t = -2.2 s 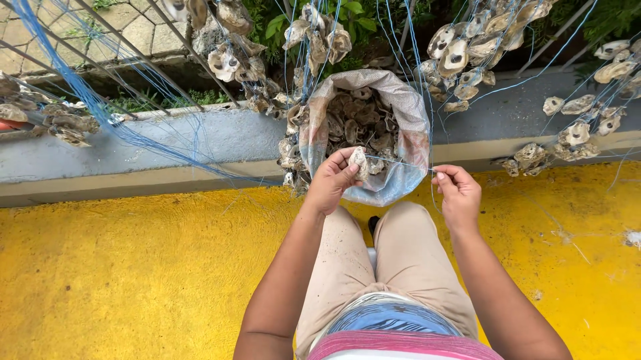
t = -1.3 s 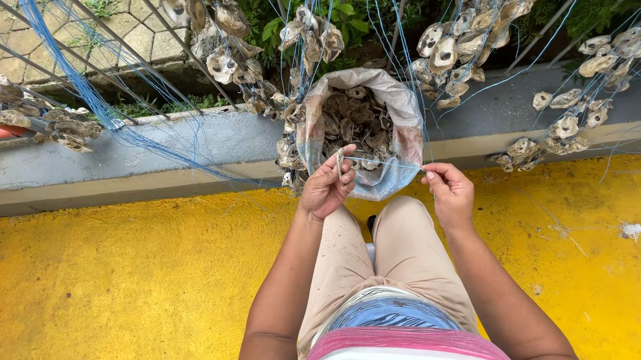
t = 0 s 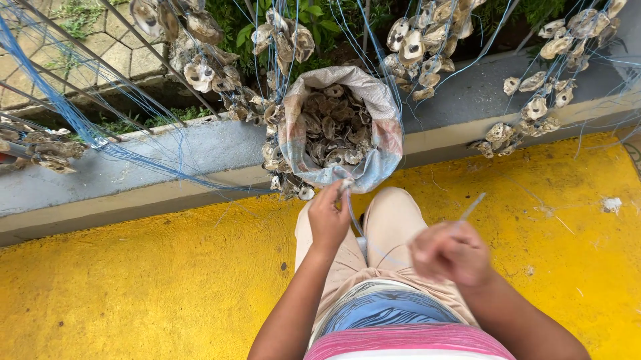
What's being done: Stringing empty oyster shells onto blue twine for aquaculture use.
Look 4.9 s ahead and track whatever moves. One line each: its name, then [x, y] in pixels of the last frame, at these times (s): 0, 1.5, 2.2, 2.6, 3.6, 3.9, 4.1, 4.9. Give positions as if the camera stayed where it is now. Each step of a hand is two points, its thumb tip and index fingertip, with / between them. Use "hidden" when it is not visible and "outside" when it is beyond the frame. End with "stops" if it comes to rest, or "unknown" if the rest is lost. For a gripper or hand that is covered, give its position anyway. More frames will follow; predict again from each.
pale oyster shell: [345, 186] [316, 18] outside outside outside outside outside outside
blue twine strand: [358, 226] [334, 121] [322, 16] outside outside outside outside outside
left hand: [347, 192]/[345, 181] [316, 22]/[316, 1] outside outside outside outside outside outside
right hand: [450, 247]/[424, 261] [353, 185]/[348, 174] [337, 40]/[329, 39] [330, 19]/[323, 18] outside outside outside outside

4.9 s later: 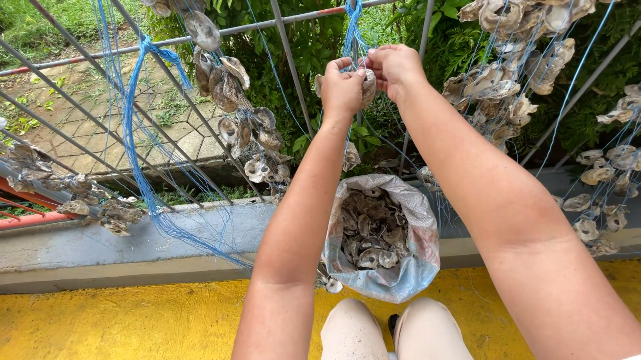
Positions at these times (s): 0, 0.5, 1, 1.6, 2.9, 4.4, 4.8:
blue twine strand: [361, 64] [366, 63] [369, 73] [354, 167] [375, 93] [378, 111] [373, 110]
left hand: [363, 69]/[351, 60] [364, 74]/[362, 74] [364, 75]/[358, 68] [359, 73]/[358, 69] [358, 81]/[356, 73] [366, 91]/[364, 87] [366, 84]/[366, 89]
right hand: [371, 48]/[374, 49] [372, 59]/[371, 53] [378, 71]/[381, 70] [428, 266]/[404, 255] [380, 100]/[385, 89] [391, 103]/[386, 114] [375, 111]/[374, 125]

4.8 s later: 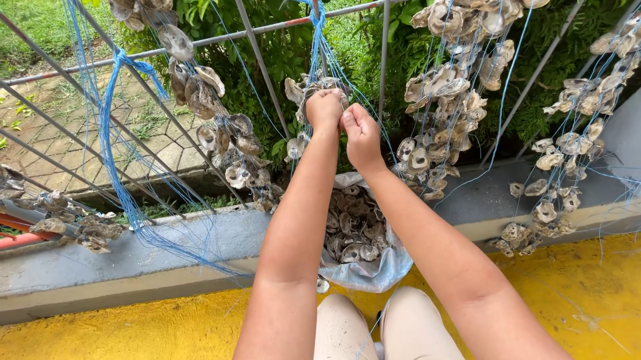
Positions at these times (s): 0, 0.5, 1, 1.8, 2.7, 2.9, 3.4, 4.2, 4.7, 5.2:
pale oyster shell: [339, 96] [336, 97] [336, 104] [327, 112] [324, 102] [321, 95] [323, 92] [329, 88] [315, 113] hidden
blue twine strand: [346, 112] [348, 116] [350, 121] [342, 191] [343, 151] [343, 152] [346, 161] [342, 162] [343, 220] [391, 309]
left hand: [338, 89]/[339, 94] [338, 103]/[340, 90] [337, 106]/[336, 95] [327, 133]/[335, 133] [316, 96]/[314, 96] [320, 93]/[317, 97] [319, 93]/[319, 90] [325, 83]/[327, 90] [351, 236]/[351, 226] [322, 269]/[296, 252]
right hand: [346, 112]/[347, 125] [364, 109]/[362, 123] [363, 123]/[357, 135] [352, 228]/[348, 226] [367, 173]/[367, 190] [357, 183]/[358, 198] [348, 205]/[358, 212] [338, 212]/[347, 215] [375, 275]/[368, 268] [457, 321]/[456, 315]

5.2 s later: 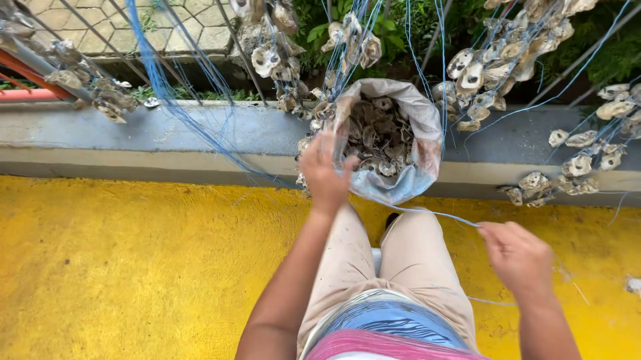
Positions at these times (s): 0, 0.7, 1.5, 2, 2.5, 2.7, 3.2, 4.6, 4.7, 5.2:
blue twine strand: [416, 210] [417, 216] [365, 249] [377, 137] [381, 138] [376, 125] [377, 125] [378, 105] [375, 100] [393, 93]
woven sack of shells: [385, 140] [385, 140] [390, 143] [388, 130] [397, 118] [395, 122] [395, 121] [401, 127] [402, 124] [403, 120]
left hand: [357, 159]/[336, 135] [348, 202]/[350, 200] [396, 160]/[397, 160] [382, 183]/[386, 171] [396, 172]/[399, 164] [398, 161]/[399, 151] [406, 135]/[410, 123] [380, 144]/[381, 141] [370, 143]/[368, 140] [399, 123]/[400, 124]
right hand: [482, 230]/[481, 226] [549, 261]/[543, 251] [430, 168]/[429, 165] [433, 145]/[434, 144] [454, 125]/[451, 122] [450, 134]/[452, 130] [448, 133]/[450, 131] [448, 129]/[463, 116] [457, 128]/[465, 118] [458, 155]/[456, 147]

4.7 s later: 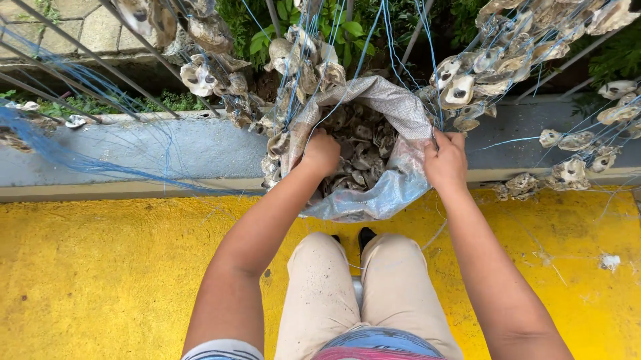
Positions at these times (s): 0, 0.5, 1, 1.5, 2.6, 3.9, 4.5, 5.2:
small gray oyster shell: hidden hidden [371, 139] [332, 180] [337, 214] [352, 225] [315, 236] [333, 245]
blue twine strand: [330, 112] [350, 107] [356, 110] [341, 149] [344, 229] [356, 218] [385, 210] [343, 241]
left hand: [331, 157]/[330, 152] [364, 127]/[365, 126] [367, 145]/[363, 130] [334, 181]/[332, 173] [336, 215]/[331, 206] [348, 230]/[356, 217] [309, 238]/[319, 229] [336, 243]/[330, 227]
right hand: [427, 145]/[435, 130] [428, 182]/[426, 170] [414, 193]/[415, 187] [381, 224]/[381, 219] [354, 234]/[356, 236] [366, 193]/[360, 194] [606, 209]/outside [345, 253]/[348, 249]

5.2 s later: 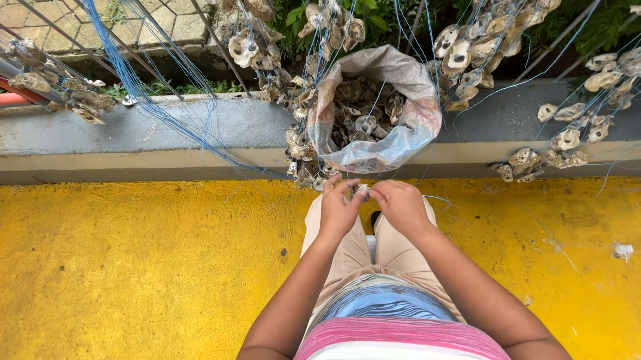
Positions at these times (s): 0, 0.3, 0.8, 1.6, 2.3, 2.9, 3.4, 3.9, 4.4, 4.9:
small gray oyster shell: [361, 191] [362, 187] [358, 161] [390, 82] [368, 78] [405, 84] [386, 50] [386, 52] [382, 50] [375, 57]
blue twine strand: [369, 188] [373, 195] [368, 196] [389, 84] [368, 168] [385, 146] [397, 94] [408, 20] [384, 4] [385, 7]
left hand: [362, 193]/[357, 180] [366, 193]/[358, 193] [362, 161]/[361, 147] [385, 81]/[399, 62] [363, 83]/[375, 63] [393, 84]/[408, 60] [388, 56]/[390, 26] [389, 55]/[391, 31] [380, 34]/[387, 37] [374, 40]/[381, 41]
right hand: [372, 193]/[374, 191] [378, 202]/[381, 201] [419, 214]/[402, 199] [410, 149]/[404, 142] outside [387, 118]/[376, 124] [401, 119]/[394, 113] outside [396, 7]/[398, 6] [398, 17]/[396, 8]

